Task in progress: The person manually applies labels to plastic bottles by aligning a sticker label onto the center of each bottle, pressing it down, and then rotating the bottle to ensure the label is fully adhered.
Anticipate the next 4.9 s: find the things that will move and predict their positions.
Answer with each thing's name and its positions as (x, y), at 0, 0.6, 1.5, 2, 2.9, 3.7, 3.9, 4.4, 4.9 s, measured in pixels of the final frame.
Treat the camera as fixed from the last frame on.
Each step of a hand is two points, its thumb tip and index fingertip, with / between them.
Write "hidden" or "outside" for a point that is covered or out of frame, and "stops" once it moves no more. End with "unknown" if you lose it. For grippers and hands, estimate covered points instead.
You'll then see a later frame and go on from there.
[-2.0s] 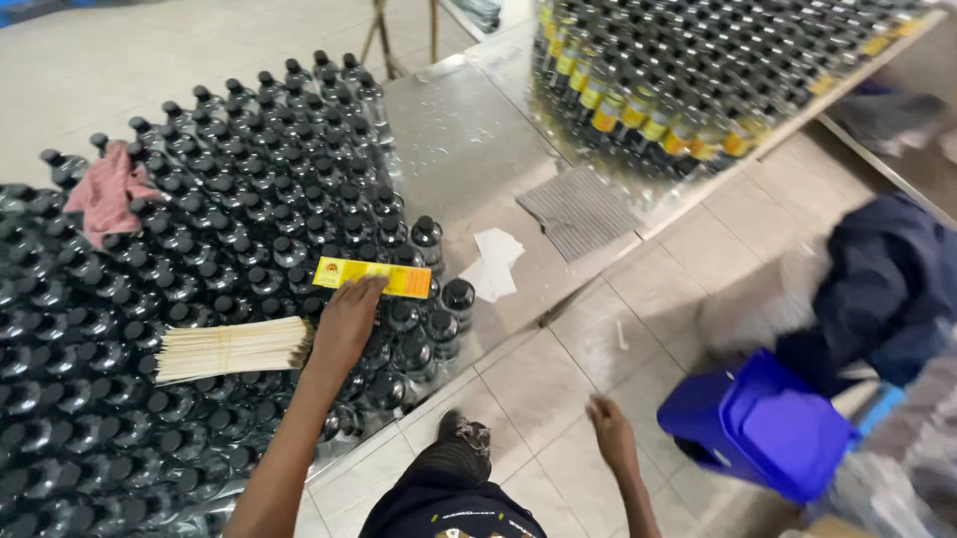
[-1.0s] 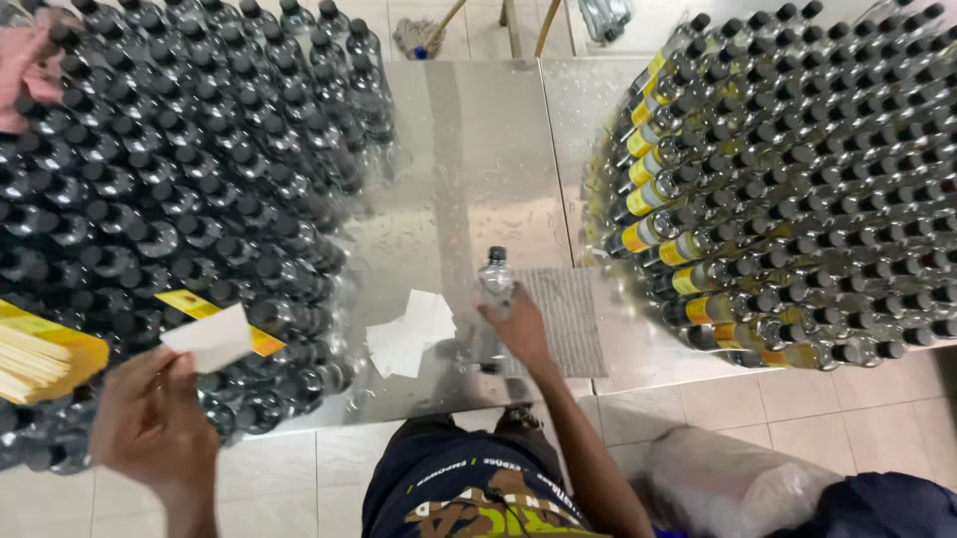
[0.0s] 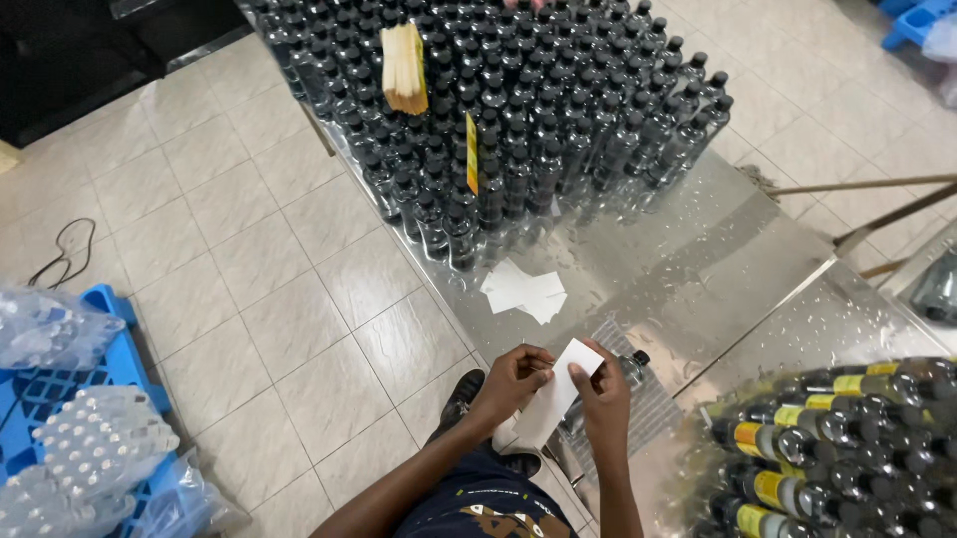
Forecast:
yellow sticker label: (556, 395) (562, 329) (632, 365) (645, 379) (614, 384) (625, 332) (633, 349) (641, 368) (629, 386)
left hand: (552, 380)/(554, 370) (531, 323)/(532, 299) (616, 363)/(626, 338) (625, 369)/(630, 363) (618, 361)/(622, 332) (604, 330)/(604, 298) (615, 337)/(615, 316) (626, 355)/(631, 349) (625, 353)/(635, 345)
right hand: (577, 376)/(590, 352) (605, 349)/(639, 342) (606, 381)/(649, 369) (625, 398)/(655, 382) (638, 367)/(640, 360) (596, 342)/(630, 321) (601, 354)/(639, 334) (617, 373)/(657, 360) (644, 381)/(663, 368)

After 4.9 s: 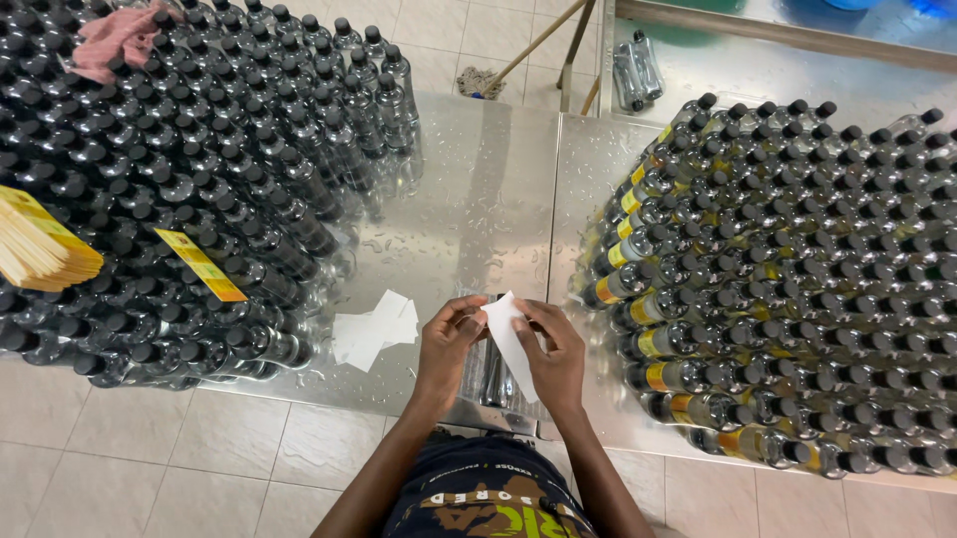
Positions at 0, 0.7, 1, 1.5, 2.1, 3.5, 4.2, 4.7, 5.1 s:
yellow sticker label: (510, 344) (491, 348) (485, 328) (500, 351) (479, 355) (498, 322) (499, 328) (496, 342) (496, 348)
left hand: (487, 323)/(489, 307) (479, 325)/(481, 315) (470, 327)/(477, 316) (486, 325)/(485, 304) (486, 320)/(484, 299) (487, 332)/(481, 315) (485, 327)/(491, 319) (491, 326)/(497, 317) (501, 335)/(504, 323)
right hand: (516, 331)/(520, 308) (483, 339)/(486, 322) (481, 338)/(489, 312) (502, 321)/(499, 320) (510, 321)/(504, 330) (489, 344)/(500, 310) (488, 351)/(506, 313) (497, 345)/(505, 323) (514, 329)/(508, 330)

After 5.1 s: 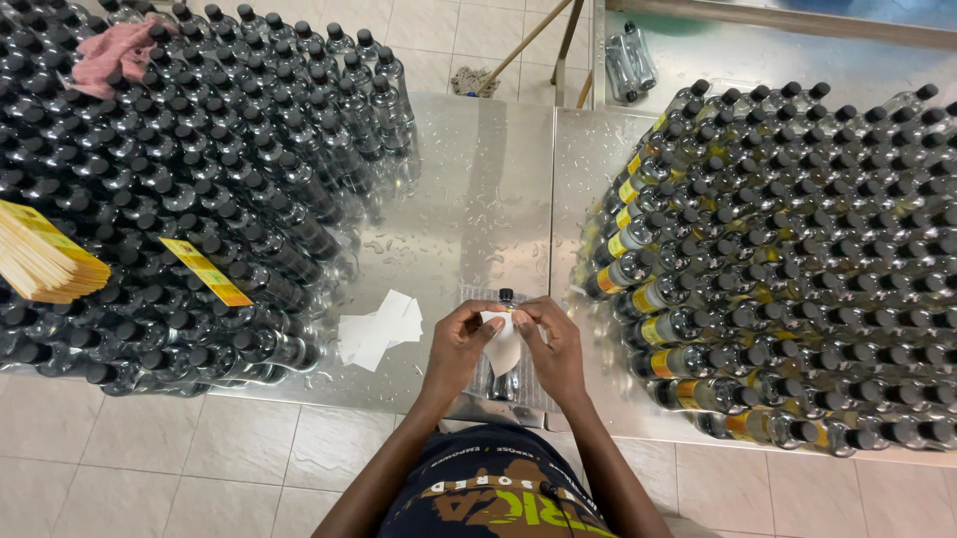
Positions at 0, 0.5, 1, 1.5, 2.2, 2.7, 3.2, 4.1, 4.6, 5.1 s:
yellow sticker label: (501, 341) (460, 348) (485, 323) (497, 309) (481, 314) (551, 322) (495, 336) (508, 359) (508, 349) (509, 348)
white backing paper strip: hidden hidden hidden hidden (415, 312) (374, 294) stops
left hand: (505, 328)/(507, 316) (464, 318)/(457, 290) (463, 326)/(457, 314) (488, 348)/(490, 317) (378, 321)/(392, 329) (366, 347)/(336, 343) (507, 352)/(498, 330) (492, 361)/(487, 364) (502, 347)/(491, 353) (502, 347)/(489, 354)
right hand: (518, 322)/(512, 323) (536, 325)/(522, 330) (519, 316)/(510, 319) (498, 327)/(494, 326) (522, 333)/(514, 333) (567, 339)/(564, 335) (513, 339)/(512, 333) (525, 372)/(527, 374) (517, 353)/(524, 358) (510, 350)/(522, 352)

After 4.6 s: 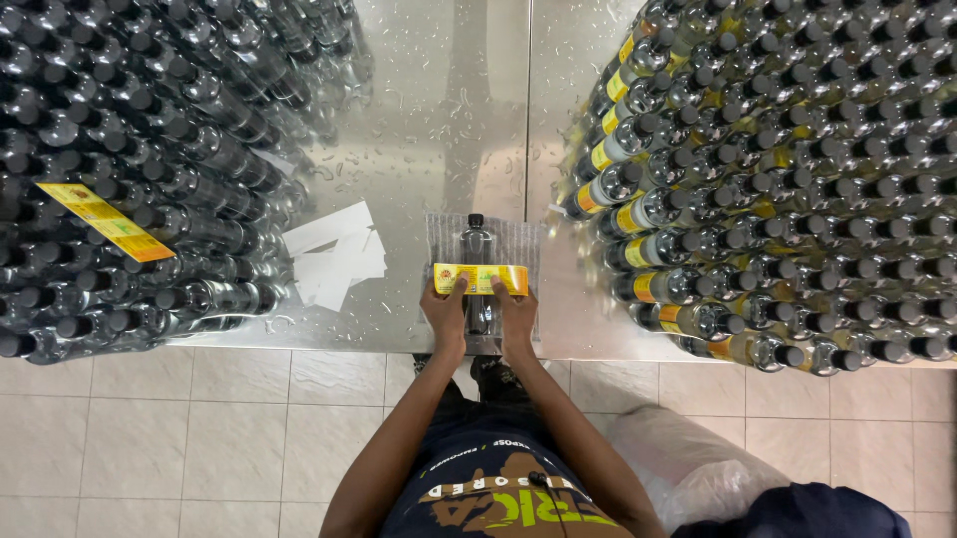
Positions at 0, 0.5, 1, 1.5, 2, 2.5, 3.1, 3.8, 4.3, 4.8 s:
clear plastic bottle with black cap: (478, 276) (478, 276) (478, 276) (478, 276) (478, 276) (471, 278) (413, 301) (388, 270) (372, 268) (402, 255)
yellow sticker label: (480, 279) (481, 278) (480, 277) (482, 277) (477, 278) (475, 278) (430, 298) (385, 312) (399, 285) (411, 261)
left hand: (473, 278)/(463, 285) (474, 277)/(460, 285) (472, 280)/(460, 285) (474, 276)/(461, 282) (480, 287)/(454, 281) (444, 310)/(447, 288) (369, 215)/(397, 223) (377, 209)/(393, 221) (363, 204)/(367, 211) (325, 184)/(357, 163)
right hand: (489, 284)/(498, 287) (481, 281)/(496, 281) (482, 278)/(497, 281) (480, 277)/(496, 282) (480, 293)/(506, 288) (466, 325)/(508, 299) (482, 315)/(504, 268) (361, 275)/(407, 207) (353, 262)/(393, 199) (421, 321)/(433, 290)

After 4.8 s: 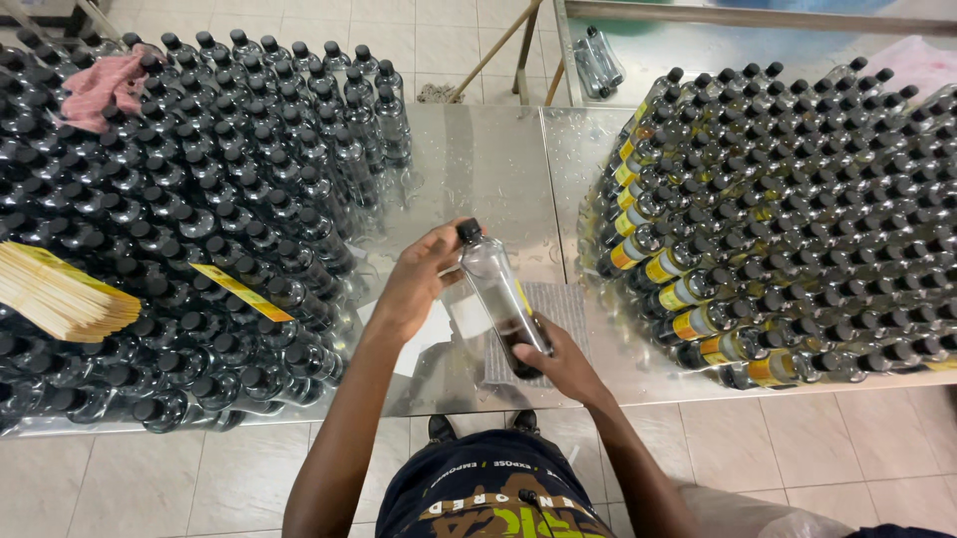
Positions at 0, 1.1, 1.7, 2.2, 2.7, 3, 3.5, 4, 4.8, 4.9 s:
clear plastic bottle with black cap: (501, 299) (512, 295) (541, 294) (547, 290) (554, 287) (584, 290) (620, 328) (633, 287) hidden hidden
yellow sticker label: (508, 303) (522, 302) (545, 309) (552, 305) (557, 300) (586, 300) (611, 330) (635, 285) hidden hidden
clear plastic bottle with black cap: (317, 363) (317, 363) (317, 363) (317, 363) (317, 363) (317, 363) (317, 363) (317, 363) (327, 366) (350, 364)
left hand: (454, 238)/(466, 227) (486, 235)/(495, 239) (569, 274)/(558, 258) (531, 247)/(544, 254) (523, 246)/(542, 254) (586, 291)/(574, 268) (537, 379)/(516, 340) (409, 374)/(405, 352) (267, 311)/(269, 308) (242, 314)/(249, 311)
right hand: (515, 360)/(514, 337) (507, 359)/(542, 297) (545, 350)/(539, 320) (549, 345)/(560, 324) (558, 340)/(562, 316) (584, 336)/(580, 304) (580, 345)/(597, 335) (617, 282)/(672, 284) (314, 394)/(322, 349) (338, 397)/(353, 359)

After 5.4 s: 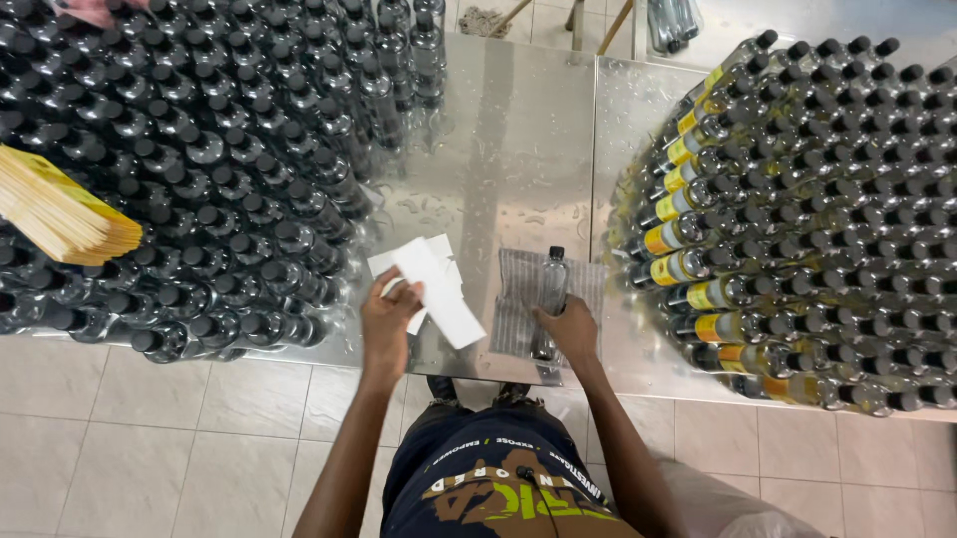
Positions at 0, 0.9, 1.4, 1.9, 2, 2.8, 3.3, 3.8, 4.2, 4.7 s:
yellow sticker label: (438, 293) (555, 280) (558, 289) (566, 295) (567, 306) (563, 285) (532, 281) (562, 295) (577, 288) (566, 301)
left hand: (421, 296)/(407, 277) (532, 291)/(533, 285) (538, 292)/(539, 286) (555, 292)/(556, 288) (557, 294)/(557, 288) (547, 293)/(550, 288) (516, 269)/(518, 262) (539, 285)/(536, 267) (570, 311)/(572, 291) (556, 293)/(560, 287)
right hand: (529, 316)/(561, 310) (548, 303)/(558, 267) (558, 309)/(557, 274) (564, 300)/(556, 280) (569, 297)/(557, 283) (584, 291)/(576, 295) (610, 300)/(597, 308) (581, 286)/(572, 286) (592, 292)/(585, 289) (569, 298)/(564, 295)

